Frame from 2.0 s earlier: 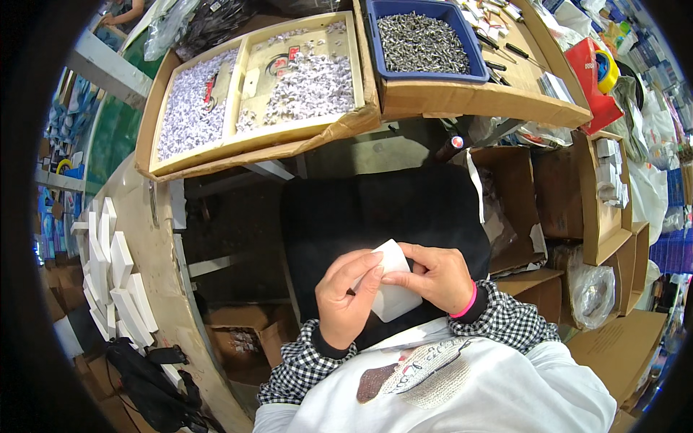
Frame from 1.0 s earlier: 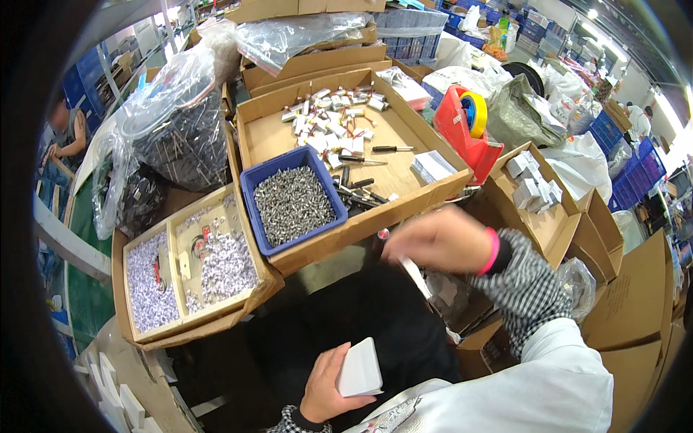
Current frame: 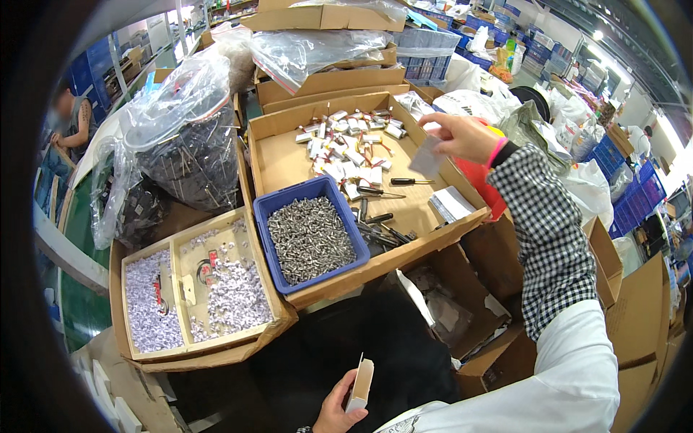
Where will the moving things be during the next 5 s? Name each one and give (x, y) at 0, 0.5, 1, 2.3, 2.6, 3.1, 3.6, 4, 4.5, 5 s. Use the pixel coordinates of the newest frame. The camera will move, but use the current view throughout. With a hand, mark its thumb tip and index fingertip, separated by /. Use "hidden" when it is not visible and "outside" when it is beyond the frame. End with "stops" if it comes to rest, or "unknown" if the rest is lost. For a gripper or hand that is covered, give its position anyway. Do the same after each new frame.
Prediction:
small white cardboard box: (360, 385) (345, 387) (322, 387) (313, 425) (317, 407) (326, 395) (325, 390) (323, 390) (326, 390) (336, 390)
small flat translucent packet: (429, 155) (376, 141) (371, 131) hidden hidden hidden hidden hidden hidden hidden
small black-handled screwdriver: (408, 181) (408, 181) (408, 181) (408, 181) (405, 180) (391, 165) (364, 210) (399, 182) (403, 170) (403, 170)
black USB charger and screwdriver bunch: hidden hidden hidden hidden hidden hidden hidden hidden (379, 219) (391, 241)
left hand: (364, 407)/(353, 369) (349, 408)/(341, 374) (298, 389)/(337, 368) (265, 422)/(338, 407) (275, 401)/(344, 384) (299, 399)/(350, 376) (297, 401)/(344, 370) (297, 403)/(343, 369) (301, 405)/(348, 373) (318, 415)/(347, 369)
right hand: (435, 147)/(425, 131) (374, 144)/(378, 130) (373, 127)/(368, 114) (412, 207)/(410, 198) (416, 173)/(413, 172) (397, 160)/(387, 160) (373, 214)/(371, 219) (402, 207)/(400, 207) (395, 224)/(381, 220) (392, 242)/(390, 226)

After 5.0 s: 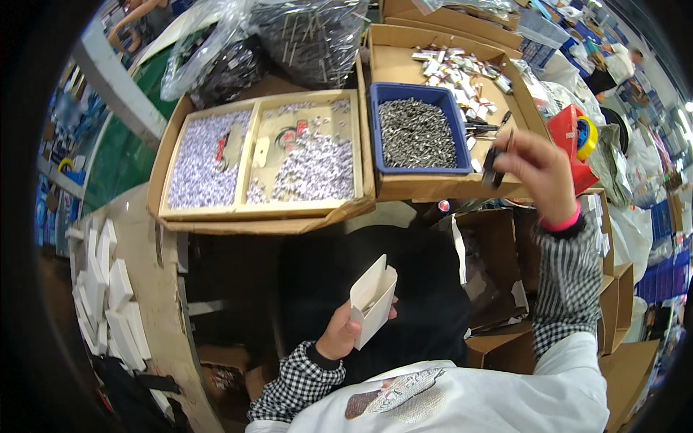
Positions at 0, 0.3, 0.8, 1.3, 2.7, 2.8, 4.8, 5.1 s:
small white cardboard box: (372, 303) (373, 310) (342, 303) (321, 300) (302, 299) (301, 299) (363, 299) (368, 302)
black USB charger and screwdriver bunch: (495, 165) (371, 296) hidden hidden hidden hidden hidden hidden
left hand: (347, 324)/(387, 287) (349, 331)/(387, 292) (331, 331)/(352, 277) (292, 327)/(337, 275) (276, 321)/(315, 274) (276, 321)/(314, 274) (327, 314)/(388, 280) (325, 311)/(387, 277)
right hand: (497, 165)/(498, 151) (387, 297)/(379, 285) (338, 299)/(336, 283) (327, 138)/(323, 132) (243, 132)/(246, 129) (243, 132)/(246, 128) (374, 258)/(369, 241) (397, 274)/(393, 250)

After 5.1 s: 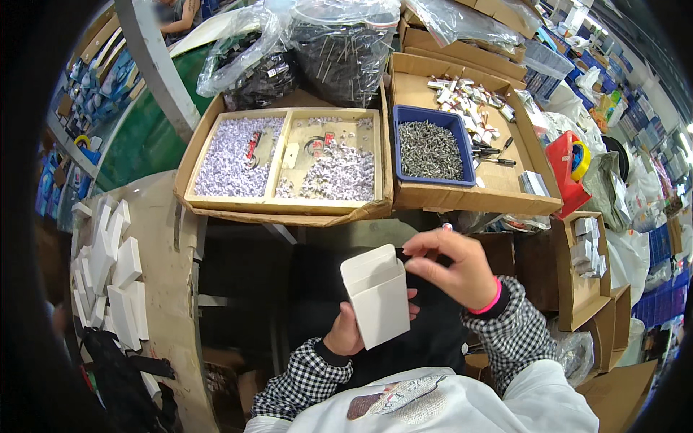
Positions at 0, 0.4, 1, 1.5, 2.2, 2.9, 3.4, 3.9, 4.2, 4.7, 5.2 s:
small white cardboard box: (378, 298) (388, 321) (386, 339) (389, 345) (396, 344) stops
left hand: (339, 301)/(396, 279) (367, 323)/(362, 296) (368, 325)/(372, 320) (378, 342)/(385, 324) (402, 343)/(386, 300) (409, 366)/(387, 302) (410, 359)/(389, 302) (416, 364)/(387, 305) stops
right hand: (409, 269)/(406, 247) (407, 317)/(411, 292) (405, 330)/(399, 314) (407, 339)/(402, 328) (407, 341)/(404, 330) (409, 350)/(404, 332) (413, 337)/(406, 325) (407, 335)/(406, 326) (407, 336)/(407, 327) stops

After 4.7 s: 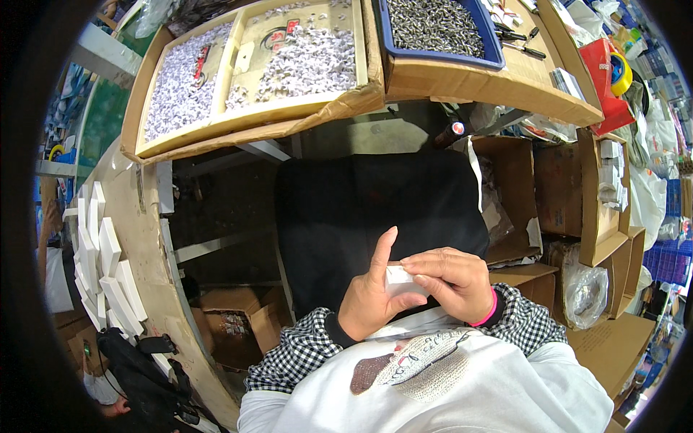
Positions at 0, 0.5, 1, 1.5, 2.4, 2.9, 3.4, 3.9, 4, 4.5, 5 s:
small white cardboard box: (404, 283) (406, 284) (411, 289) (407, 287) (399, 288) (399, 287) (400, 289) (395, 292) (394, 291) (390, 282) (388, 281)
piece of clear tape: hidden hidden hidden hidden hidden hidden hidden hidden hidden (621, 111) (629, 99)
left hand: (426, 307)/(387, 227) (429, 312)/(389, 229) (433, 324)/(394, 235) (433, 317)/(389, 232) (415, 301)/(391, 240) (387, 286)/(391, 265) (387, 290)/(394, 271) (384, 291)/(388, 280) (385, 286)/(387, 278) (378, 268)/(381, 257) (378, 267)/(379, 254)
right hand: (417, 280)/(412, 268) (416, 278)/(413, 265) (425, 279)/(421, 270) (419, 285)/(415, 271) (415, 282)/(407, 270) (433, 268)/(422, 257) (431, 282)/(423, 268) (416, 285)/(417, 277) (415, 283)/(413, 276) (634, 117)/(628, 113) (637, 102)/(628, 105)

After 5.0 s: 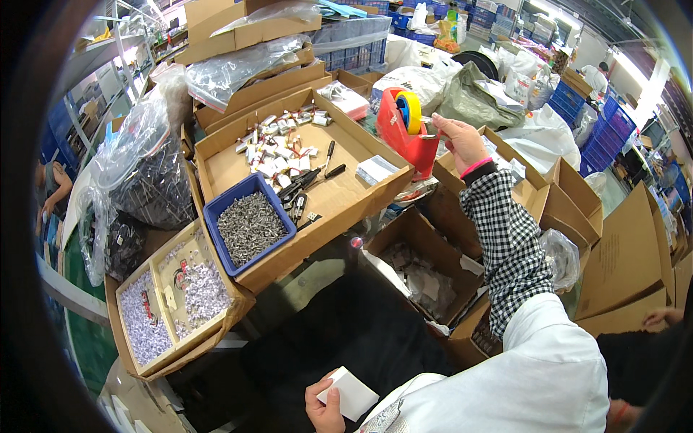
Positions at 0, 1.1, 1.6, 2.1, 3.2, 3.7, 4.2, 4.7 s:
small white cardboard box: (349, 394) (343, 389) (340, 388) (343, 390) (327, 376) (326, 373) (315, 390) (217, 411)
piece of clear tape: (429, 120) (349, 341) (335, 372) hidden hidden hidden hidden hidden
left hand: (334, 389)/(330, 381) (338, 387)/(326, 375) (342, 391)/(320, 375) (339, 395)/(327, 380) (329, 384)/(318, 376) (327, 388)/(315, 375) (309, 393)/(292, 379) (195, 421)/(190, 410)
right hand: (435, 114)/(432, 125) (357, 349)/(343, 334) (341, 373)/(337, 363) (337, 382)/(331, 369) (334, 388)/(319, 359) (334, 385)/(316, 359) (348, 356)/(335, 341) (338, 359)/(332, 357)

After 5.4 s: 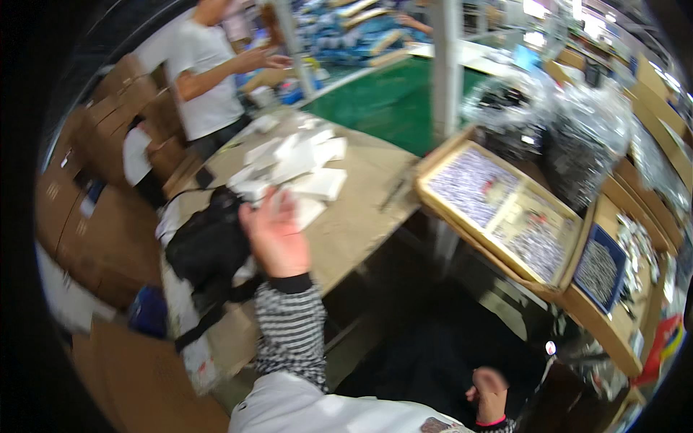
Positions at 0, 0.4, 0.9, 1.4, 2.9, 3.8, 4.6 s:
left hand: (257, 202)/(256, 192) (448, 301)/(455, 297) (458, 342)/(462, 343) (457, 345)/(460, 344) (456, 344)/(456, 346) (458, 340)/(450, 348) (461, 358)/(460, 357)
right hand: (478, 376)/(475, 372) (455, 374)/(451, 365) (457, 379)/(455, 372) (447, 380)/(447, 375) (456, 367)/(454, 364) (475, 365)/(474, 362) (497, 347)/(495, 347)

